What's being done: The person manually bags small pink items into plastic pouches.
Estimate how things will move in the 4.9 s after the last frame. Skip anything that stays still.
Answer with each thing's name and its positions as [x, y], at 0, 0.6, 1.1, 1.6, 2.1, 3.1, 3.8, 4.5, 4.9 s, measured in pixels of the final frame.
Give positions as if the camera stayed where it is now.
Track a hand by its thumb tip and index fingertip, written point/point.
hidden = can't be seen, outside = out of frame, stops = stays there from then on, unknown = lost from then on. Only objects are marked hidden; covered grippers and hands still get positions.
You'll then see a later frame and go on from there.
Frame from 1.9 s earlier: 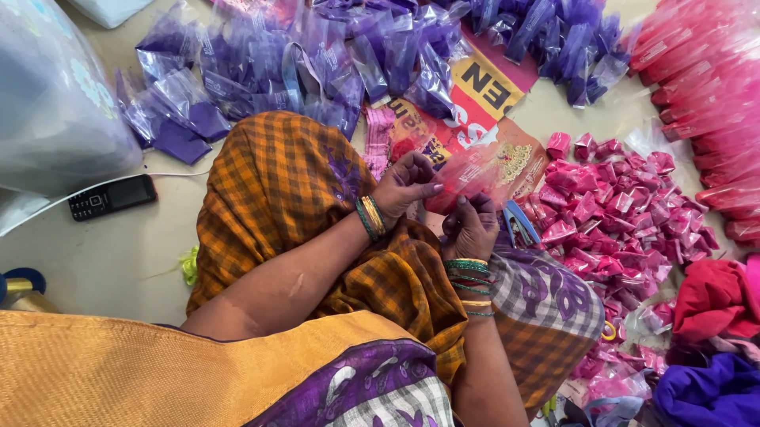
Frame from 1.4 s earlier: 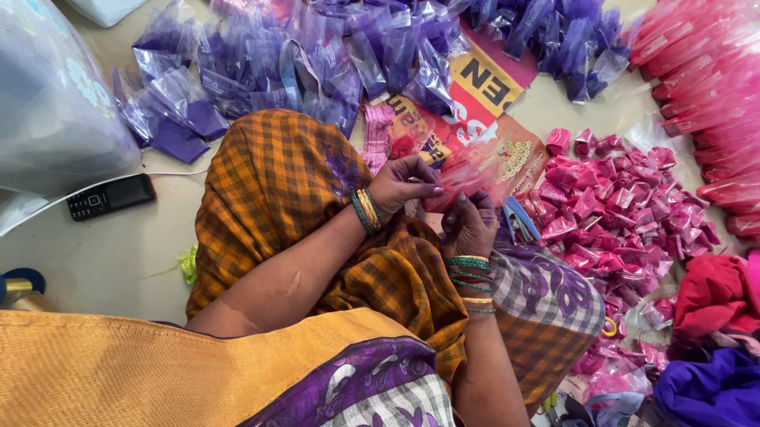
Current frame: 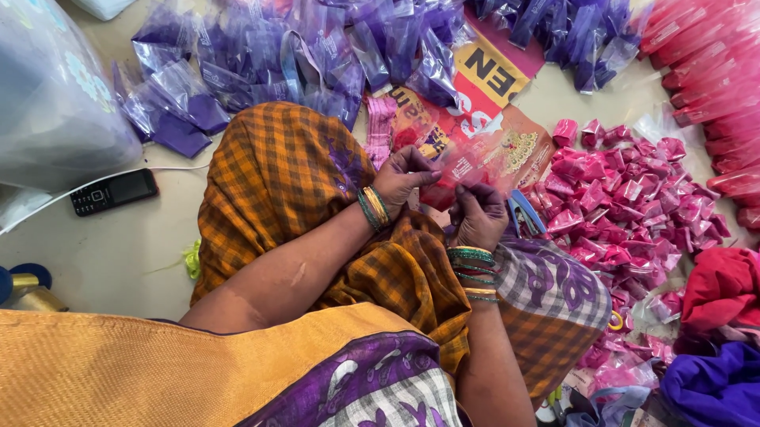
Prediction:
clear pouch with red contents: [454, 180] [454, 180] [434, 188] [447, 165] [445, 179] [442, 176] [439, 183] [433, 188] [435, 194]
left hand: [435, 174]/[425, 166] [435, 183]/[428, 174] [421, 184]/[421, 174] [425, 173]/[429, 166] [434, 174]/[427, 166] [434, 165]/[426, 158] [437, 172]/[444, 158] [435, 171]/[429, 167] [438, 173]/[432, 169]
right hand: [462, 187]/[472, 183] [460, 187]/[468, 187] [445, 196]/[445, 194] [446, 191]/[450, 182] [456, 182]/[464, 180] [457, 176]/[465, 173] [460, 179]/[475, 178] [454, 183]/[465, 179] [465, 177]/[472, 178]

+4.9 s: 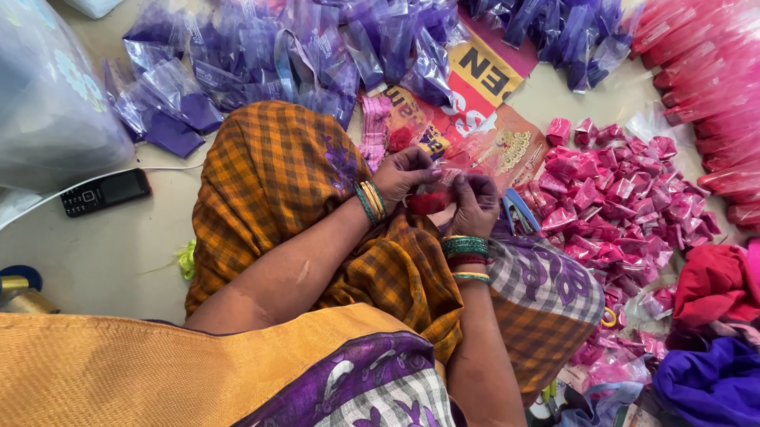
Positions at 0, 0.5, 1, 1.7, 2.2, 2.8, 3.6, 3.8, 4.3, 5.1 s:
clear pouch with red contents: [432, 193] [429, 197] [425, 197] [421, 193] [425, 191] [427, 187] [425, 188] [451, 167] [418, 189] [434, 192]
left hand: [436, 172]/[429, 169] [433, 170]/[435, 163] [432, 169]/[432, 166] [429, 172]/[430, 166] [429, 170]/[430, 168] [433, 173]/[436, 167] [425, 158]/[421, 153] [399, 136]/[394, 132] [429, 144]/[432, 145] [409, 127]/[421, 146]
right hand: [463, 177]/[469, 178] [459, 179]/[468, 176] [458, 180]/[456, 177] [444, 179]/[448, 175] [451, 184]/[451, 178] [450, 178]/[449, 175] [443, 184]/[440, 179] [470, 166]/[470, 157] [430, 184]/[431, 177] [436, 181]/[437, 175]

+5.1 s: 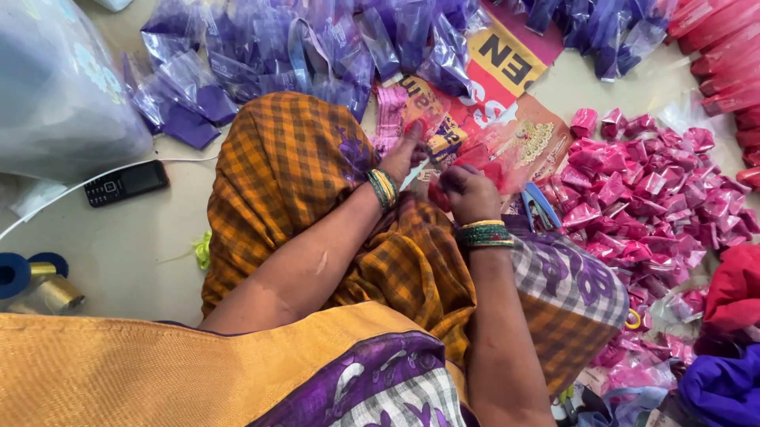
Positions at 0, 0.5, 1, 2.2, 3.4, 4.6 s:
clear pouch with red contents: [441, 193] [430, 195] [440, 193] [425, 178] [442, 174] [449, 182]
left hand: [416, 127]/[429, 146] [438, 142]/[449, 170] [446, 180]/[451, 174] [433, 146]/[440, 164] [438, 154]/[441, 156] [447, 163]/[446, 162]
right hand: [444, 182]/[445, 176] [439, 184]/[442, 174] [454, 171]/[457, 172] [438, 179]/[438, 173] [459, 168]/[459, 158] [466, 174]/[467, 170]

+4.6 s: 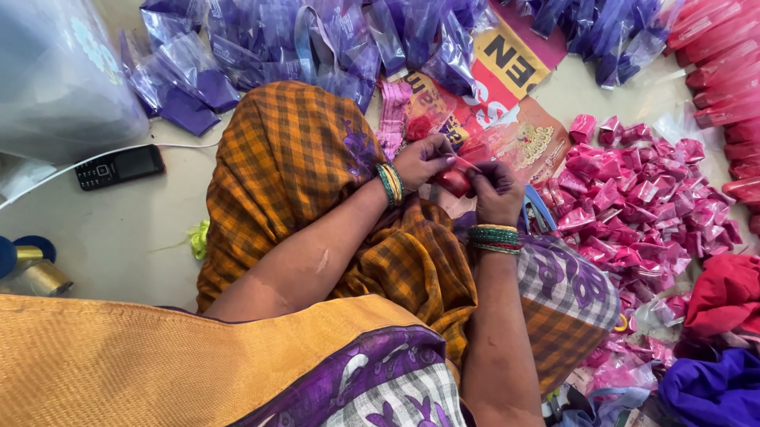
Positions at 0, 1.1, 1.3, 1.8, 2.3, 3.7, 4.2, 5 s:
clear pouch with red contents: [455, 178] [450, 182] [450, 183] [455, 183] [454, 176] [452, 171] [463, 186] [472, 183]
blue stapler: [537, 210] [537, 210] [537, 210] [537, 210] [537, 210] [535, 184] [533, 183] [515, 184]
left hand: [453, 159]/[452, 158] [451, 171]/[449, 164] [446, 167]/[446, 161] [454, 173]/[451, 164] [452, 158]/[453, 156] [447, 156]/[446, 154] [461, 176]/[465, 166] [468, 187]/[467, 173]
right hand: [472, 171]/[473, 167] [472, 179]/[466, 170] [473, 179]/[465, 168] [471, 173]/[472, 172] [470, 167]/[472, 167] [526, 185]/[550, 183] [576, 159]/[561, 162] [559, 153]/[532, 165]

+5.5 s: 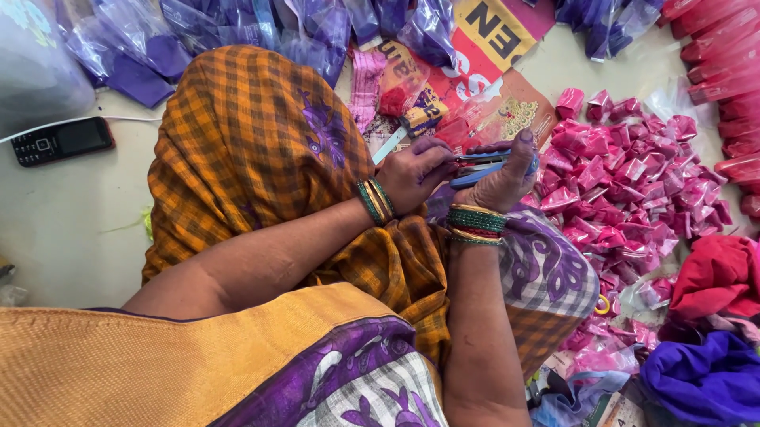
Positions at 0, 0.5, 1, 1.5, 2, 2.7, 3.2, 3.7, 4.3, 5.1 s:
clear pouch with red contents: [452, 165] [451, 164] hidden hidden hidden [441, 185] [435, 175] [410, 167] [424, 155] [418, 139]
blue stapler: [492, 166] [489, 166] [488, 170] [478, 166] [468, 168] [513, 173] [509, 178] [510, 176] [504, 178] hidden
left hand: [453, 172]/[451, 156] [453, 171]/[451, 159] [453, 177]/[455, 162] [443, 191]/[450, 162] [443, 186]/[440, 172] [443, 198]/[446, 172] [426, 157]/[432, 161] [421, 138]/[426, 160] [420, 134]/[422, 138] [414, 125]/[406, 113]
right hand: [532, 135]/[510, 149] [529, 136]/[508, 150] [531, 137]/[503, 154] [505, 138]/[492, 154] [498, 133]/[481, 151] [591, 158]/[547, 158] [579, 170]/[540, 167] [580, 165]/[548, 161] [565, 158]/[526, 159] [417, 154]/[441, 134]

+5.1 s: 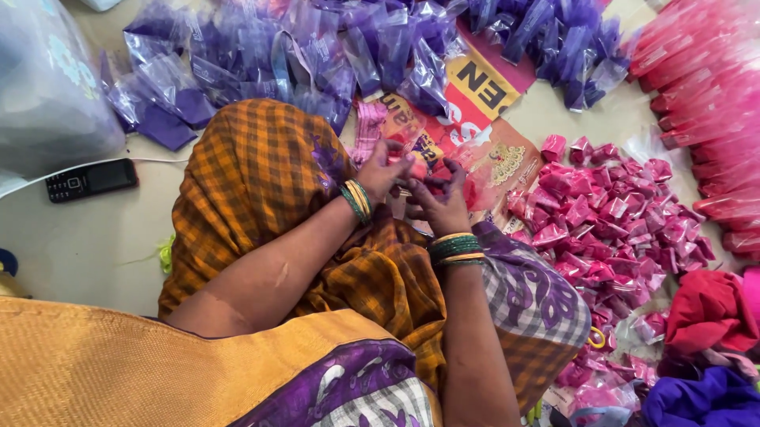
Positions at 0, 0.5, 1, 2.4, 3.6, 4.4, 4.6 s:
clear pouch with red contents: [413, 167] [451, 183] [447, 180] [530, 130] stops
clear pouch with red contents: [464, 180] [464, 180] [464, 180] [464, 180] [444, 181] stops
left hand: [411, 157]/[404, 146] [426, 171]/[418, 154] [419, 172]/[417, 168] [388, 153]/[377, 144] [444, 226]/[444, 153] [438, 211]/[440, 182] [429, 191]/[435, 171]
right hand: [414, 182]/[436, 164] [421, 192]/[437, 172] [425, 182]/[430, 171] [528, 166]/[534, 157] [474, 179]/[477, 170] [455, 196]/[454, 185] [458, 190]/[459, 190]

